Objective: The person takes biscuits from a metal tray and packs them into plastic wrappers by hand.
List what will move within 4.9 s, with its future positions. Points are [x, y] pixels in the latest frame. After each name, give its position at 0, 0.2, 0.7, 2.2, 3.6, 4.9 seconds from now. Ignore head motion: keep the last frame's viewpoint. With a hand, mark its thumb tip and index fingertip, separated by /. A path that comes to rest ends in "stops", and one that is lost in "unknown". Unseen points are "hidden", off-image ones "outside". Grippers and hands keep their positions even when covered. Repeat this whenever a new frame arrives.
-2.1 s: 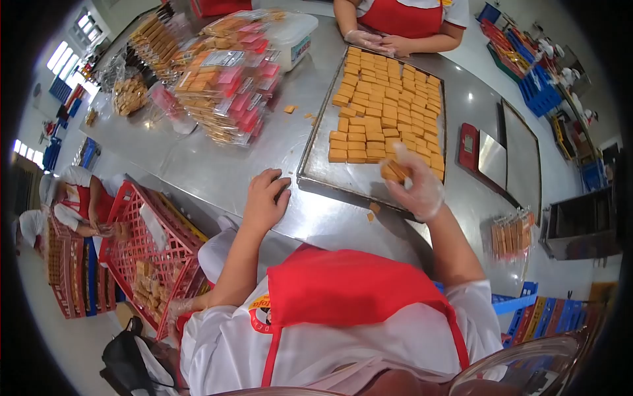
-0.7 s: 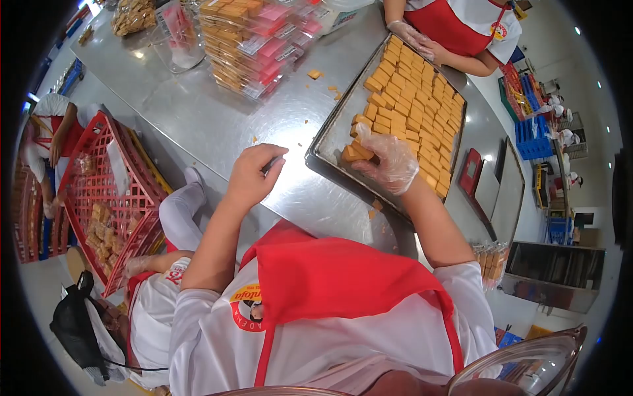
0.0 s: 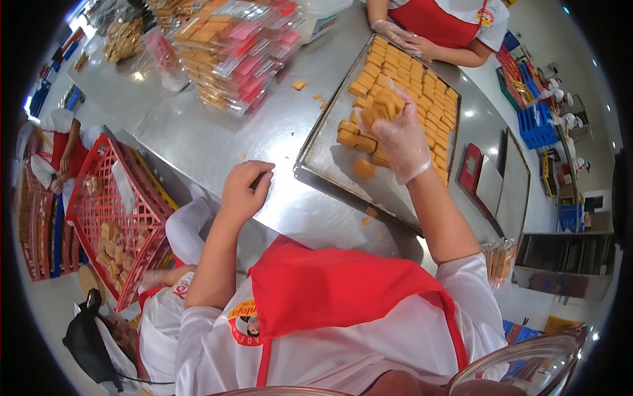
stack of golden biscuits: [381, 109] [397, 111] [299, 224] [305, 207] [303, 218] [292, 214]
clear plastic wrapper with label: hidden hidden hidden hidden [230, 173] [282, 218]
left hand: [268, 177]/[270, 169] [269, 176]/[271, 170] [248, 170]/[252, 166] [142, 63]/[139, 64] [254, 172]/[250, 163] [274, 206]/[279, 208]
right hand: [374, 120]/[390, 90] [404, 110]/[394, 96] [295, 244]/[298, 204] [307, 233]/[305, 185] [306, 240]/[303, 194] [310, 240]/[277, 227]

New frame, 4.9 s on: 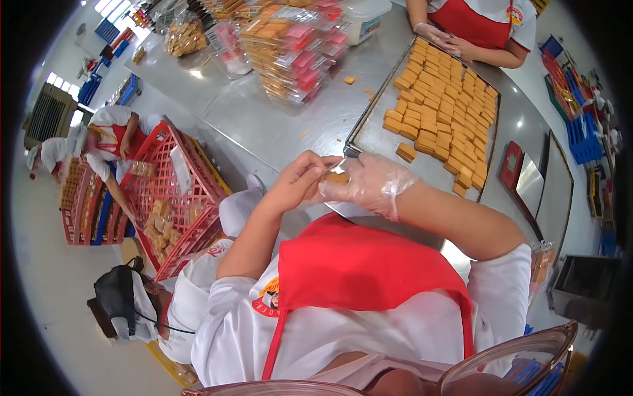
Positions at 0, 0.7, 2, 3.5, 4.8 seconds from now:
stack of golden biscuits: [337, 178] [336, 183] hidden [312, 165] [342, 223]
clear plastic wrapper with label: [328, 180] [337, 183] [359, 160] [330, 150] [369, 210]
left hand: [322, 169]/[326, 172] [324, 178]/[326, 180] [349, 154]/[348, 159] [316, 159]/[318, 125] [350, 218]/[350, 185]
right hand: [352, 203]/[323, 189] [358, 203]/[324, 194] [355, 181]/[342, 173] [326, 188]/[319, 143] [362, 229]/[348, 209]

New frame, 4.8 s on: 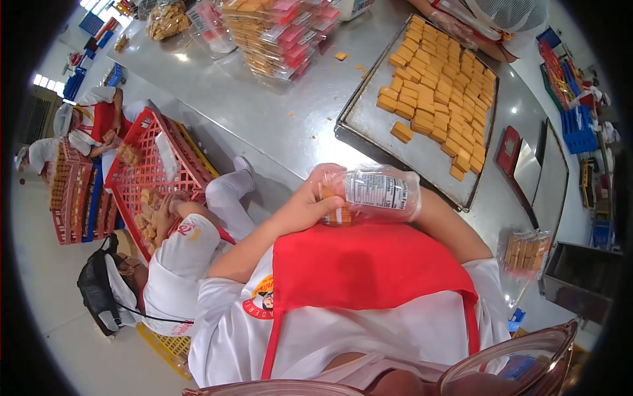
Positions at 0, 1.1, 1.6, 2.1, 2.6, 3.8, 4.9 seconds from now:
stack of golden biscuits: [334, 209] [305, 180] [286, 148] [285, 150] [284, 148] [282, 157] [284, 174]
clear plastic wrapper with label: [364, 194] [323, 167] [290, 126] [288, 126] [286, 126] [291, 132] [294, 148]
stack of golden biscuits: hidden hidden hidden [381, 100] [390, 121] [411, 93] [381, 104]
left hand: [343, 204]/[343, 167] [294, 165]/[303, 152] [259, 130]/[278, 120] [258, 131]/[275, 121] [260, 132]/[275, 120] [265, 143]/[270, 132] [265, 156]/[273, 146]
right hand: [356, 215]/[340, 193] [375, 171]/[375, 163] [399, 108]/[402, 104] [388, 106]/[387, 105] [397, 128]/[396, 117] [410, 101]/[416, 86] [385, 111]/[386, 93]

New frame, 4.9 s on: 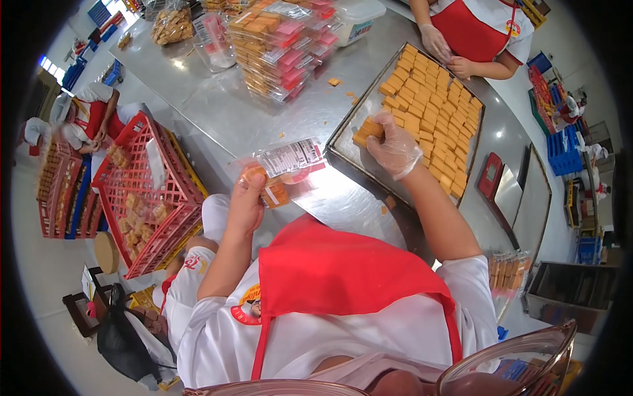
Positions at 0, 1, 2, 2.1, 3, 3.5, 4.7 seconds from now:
stack of golden biscuits: [274, 193] [264, 189] [276, 201] [280, 205] hidden hidden [309, 216]
clear plastic wrapper with label: [285, 169] [272, 163] [288, 174] [295, 185] [331, 207] [330, 198] [327, 194]
stack of golden biscuits: [369, 132] [365, 133] [332, 167] [323, 196] [330, 211] [315, 178] [312, 178]
left hand: [257, 175]/[265, 165] [246, 170]/[252, 160] [255, 180]/[273, 167] [273, 190]/[280, 174] [322, 226]/[318, 208] [316, 200]/[308, 177] [313, 192]/[307, 166]
right hand: [373, 138]/[375, 121] [368, 143]/[373, 125] [334, 183]/[329, 159] [329, 204]/[315, 180] [342, 193]/[335, 182] [337, 226]/[326, 182] [340, 201]/[331, 171]

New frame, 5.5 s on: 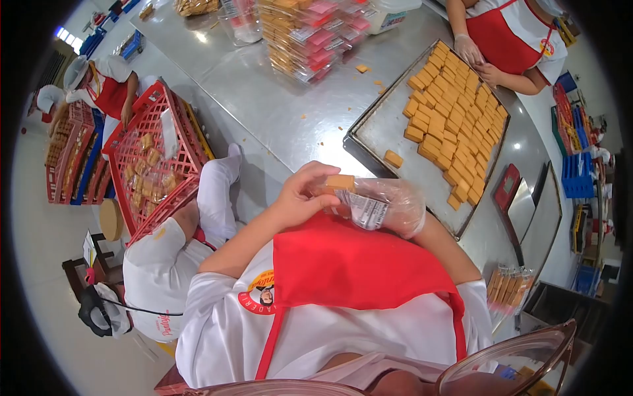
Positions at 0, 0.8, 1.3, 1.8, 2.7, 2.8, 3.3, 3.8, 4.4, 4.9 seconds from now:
clear plastic wrapper with label: [358, 202] [357, 203] [346, 203] [348, 195] [333, 178] [332, 177] [337, 173] [364, 192] [360, 190] [356, 189]
stack of golden biscuits: [340, 183] [339, 187] [323, 190] [325, 182] [306, 172] [301, 169] [305, 163] [333, 182] [339, 174] [341, 172]
golden rectangular biscuit: hidden hidden hidden hidden [408, 178] [427, 169] [424, 172] stops
left hand: [336, 201]/[337, 171] [335, 204]/[330, 177] [324, 209]/[309, 172] [329, 205]/[310, 167] [319, 191]/[298, 157] [315, 189]/[293, 155] [316, 184]/[294, 152] [338, 198]/[330, 167] [349, 189]/[348, 154] [342, 179]/[348, 157]
right hand: [361, 192]/[348, 186] [357, 203]/[346, 186] [362, 221]/[345, 191] [356, 207]/[350, 188] [413, 193]/[423, 183] [427, 184]/[439, 177] [421, 194]/[432, 171] [368, 223]/[361, 191] [370, 197]/[364, 175] [387, 164]/[363, 166]

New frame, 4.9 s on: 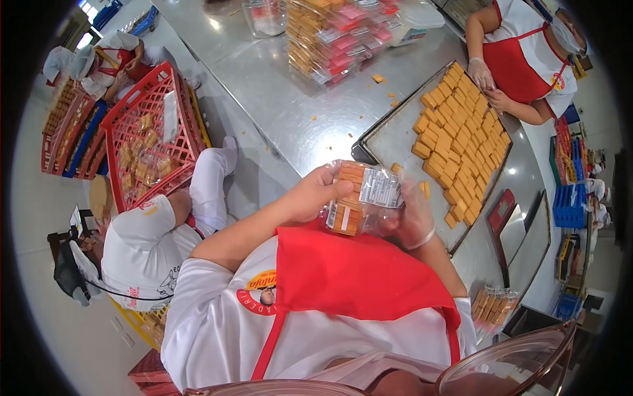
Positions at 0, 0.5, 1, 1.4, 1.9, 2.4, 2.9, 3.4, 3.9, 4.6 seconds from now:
stack of golden biscuits: [345, 218] [343, 212] [325, 207] [319, 203] [322, 211] [319, 213] [322, 214] [325, 214] [329, 210] [335, 219]
clear plastic wrapper with label: [364, 198] [363, 194] [352, 193] [335, 187] [341, 195] [339, 194] [341, 195] [342, 200] [348, 192] [365, 204]
stack of golden biscuits: [350, 179] [347, 175] [325, 171] [309, 166] [314, 175] [313, 176] [316, 177] [316, 180] [323, 175] [342, 184]
left hand: [351, 186]/[358, 165] [356, 191]/[353, 153] [333, 181]/[333, 157] [308, 168]/[324, 159] [316, 176]/[325, 168] [313, 174]/[326, 168] [317, 175]/[329, 170] [316, 182]/[324, 173] [324, 181]/[327, 169] [344, 193]/[349, 167]
right hand: [399, 178]/[373, 176] [385, 184]/[372, 183] [394, 208]/[389, 203] [422, 195]/[428, 193] [423, 200]/[429, 196] [425, 197]/[430, 199] [425, 202]/[435, 198] [438, 207]/[444, 206] [423, 189]/[423, 177] [375, 220]/[367, 203]

